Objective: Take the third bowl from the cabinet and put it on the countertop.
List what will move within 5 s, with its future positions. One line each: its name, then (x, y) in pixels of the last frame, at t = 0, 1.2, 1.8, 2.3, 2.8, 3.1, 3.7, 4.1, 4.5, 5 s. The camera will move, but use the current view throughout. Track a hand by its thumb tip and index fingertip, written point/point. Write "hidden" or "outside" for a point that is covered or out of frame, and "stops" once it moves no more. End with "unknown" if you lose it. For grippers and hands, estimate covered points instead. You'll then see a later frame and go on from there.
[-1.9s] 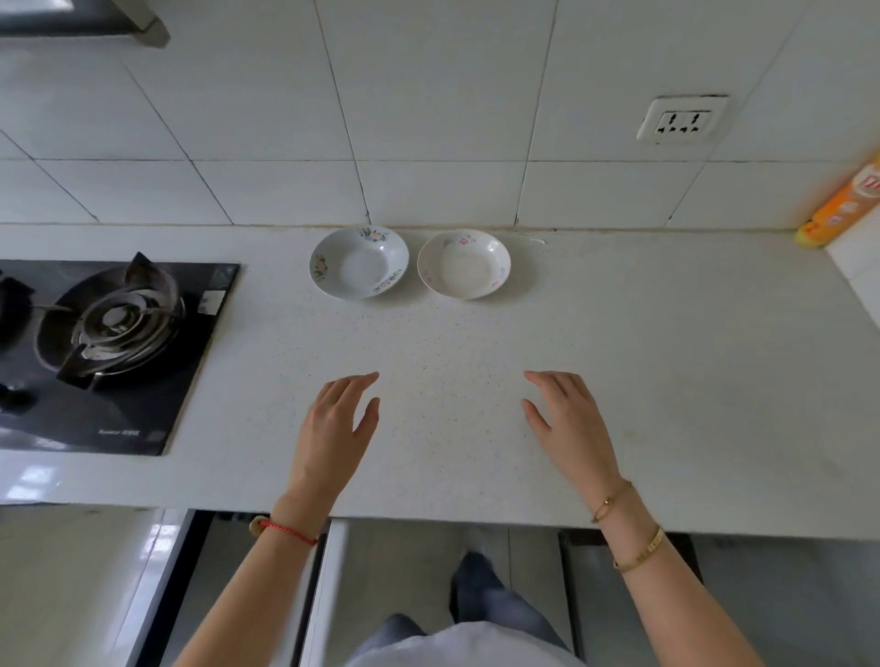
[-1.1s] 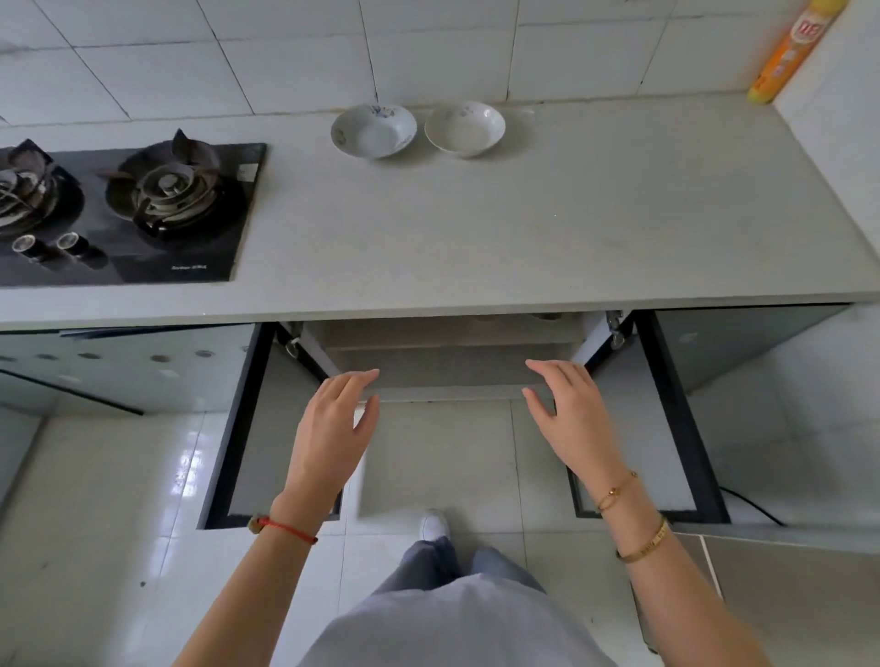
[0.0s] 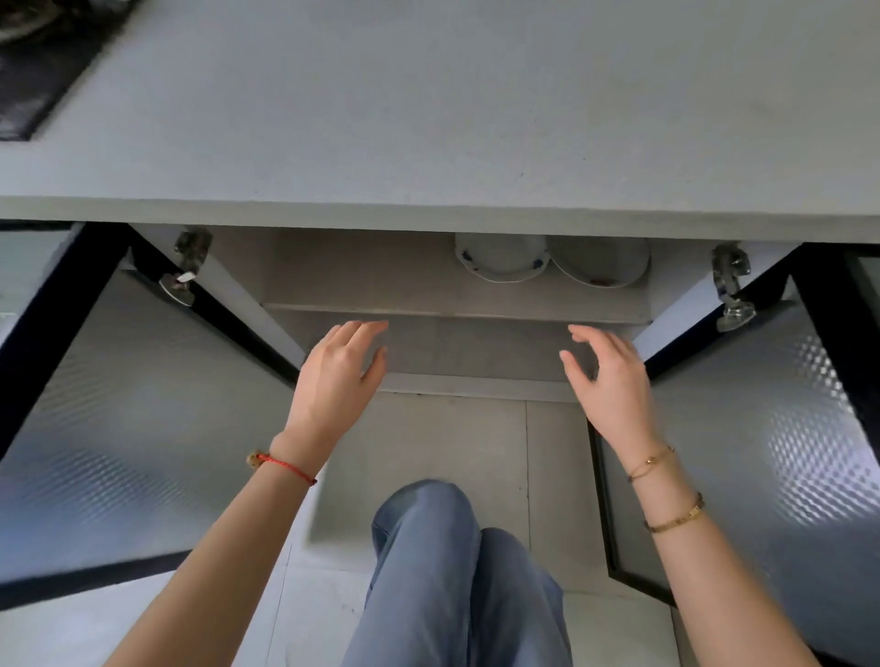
scalloped white bowl with blue flowers: (502, 256) (501, 249) (481, 258) (476, 259) (472, 265) (468, 282) (454, 397) (483, 463) (484, 295) outside
left hand: (378, 350)/(381, 327) (468, 255)/(459, 252) (448, 274)/(444, 270) (444, 274)/(437, 270) (440, 281)/(435, 269) (432, 305)/(427, 291) (407, 445)/(386, 419) (394, 559)/(348, 484) (337, 421)/(285, 309) (302, 38)/outside
right hand: (567, 354)/(573, 332) (531, 270)/(537, 273) (511, 279)/(515, 282) (507, 278)/(509, 277) (503, 284)/(506, 280) (502, 305)/(510, 290) (516, 432)/(522, 400) (609, 539)/(621, 467) (678, 405)/(691, 326) outside

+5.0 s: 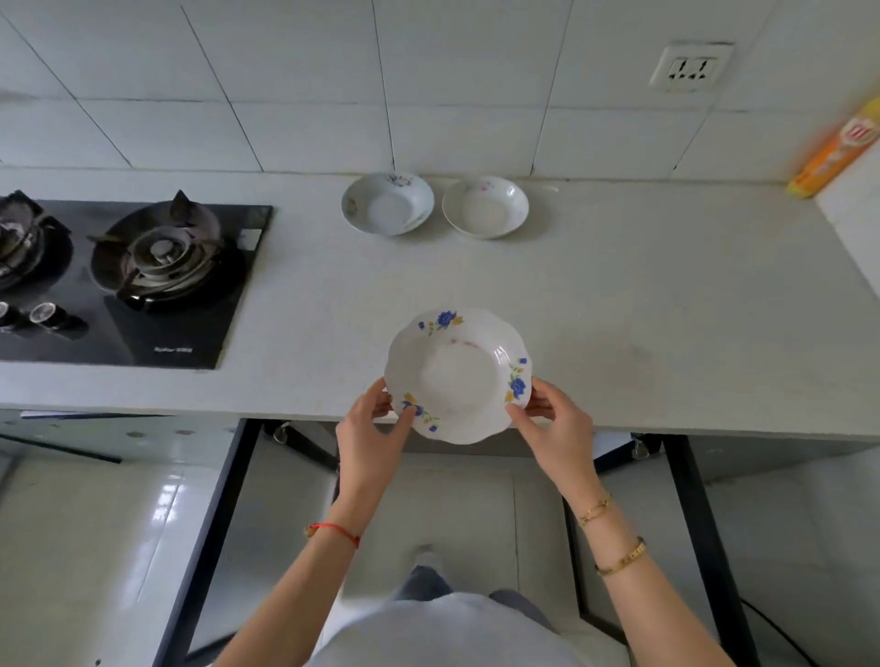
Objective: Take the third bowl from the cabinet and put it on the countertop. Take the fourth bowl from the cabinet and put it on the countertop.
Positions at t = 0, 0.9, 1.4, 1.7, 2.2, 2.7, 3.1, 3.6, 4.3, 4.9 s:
scalloped white bowl with blue flowers: (458, 375) (418, 285) (366, 282) (366, 286) (365, 286) (361, 280) stops
left hand: (412, 410)/(395, 377) (384, 305)/(367, 285) (329, 295)/(315, 276) (326, 295)/(313, 275) (312, 294)/(302, 278) (301, 318)/(300, 299) (338, 395)/(337, 368) (392, 550)/(390, 517) (423, 538)/(424, 512) (474, 444)/(476, 430)
right hand: (508, 408)/(517, 385) (456, 292)/(461, 273) (394, 288)/(402, 275) (390, 294)/(401, 282) (400, 296)/(414, 284) (426, 325)/(433, 306) (489, 398)/(494, 373) (581, 538)/(582, 505) (574, 537)/(579, 512) (554, 452)/(563, 440)

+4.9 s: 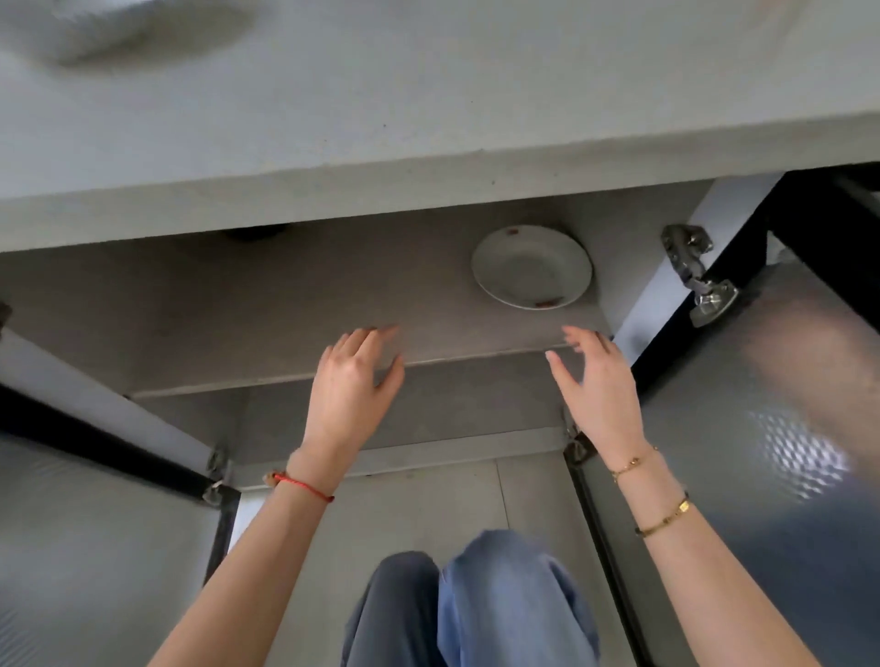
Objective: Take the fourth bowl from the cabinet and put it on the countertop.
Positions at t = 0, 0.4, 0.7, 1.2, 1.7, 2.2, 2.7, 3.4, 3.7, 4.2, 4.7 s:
round white bowl with orange-red motifs: (531, 267) (531, 267) (531, 267) (526, 268) (498, 293) (436, 315) (435, 316) (399, 340) (369, 459) hidden hidden
left hand: (393, 358)/(393, 332) (446, 301)/(443, 287) (471, 270)/(464, 261) (483, 279)/(476, 275) (459, 312)/(455, 299) (405, 335)/(400, 319) (396, 327)/(394, 311) (348, 420)/(341, 387) (285, 578)/(267, 491) unknown
right hand: (551, 354)/(563, 332) (568, 312)/(587, 301) (566, 289)/(584, 295) (564, 293)/(575, 300) (539, 312)/(542, 313) (488, 324)/(490, 320) (488, 325)/(488, 311) (492, 394)/(497, 352) (558, 512)/(557, 431) unknown

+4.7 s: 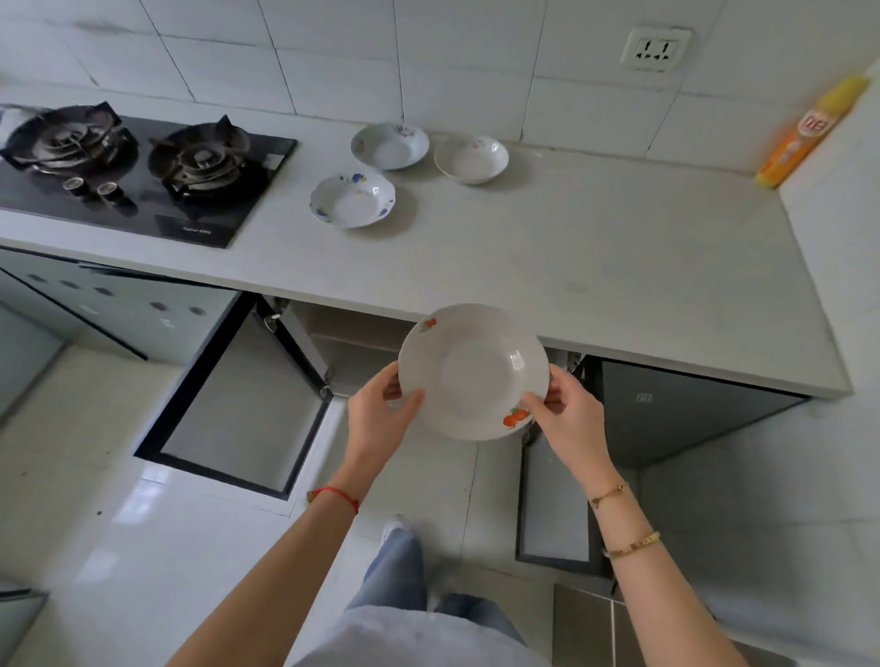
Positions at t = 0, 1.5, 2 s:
round white bowl with orange-red motifs: (473, 371) (444, 200) (445, 201)
left hand: (420, 393)/(416, 365) (414, 216)/(411, 203) (415, 216)/(413, 204)
right hand: (525, 396)/(532, 369) (477, 217)/(479, 204) (476, 219)/(480, 206)

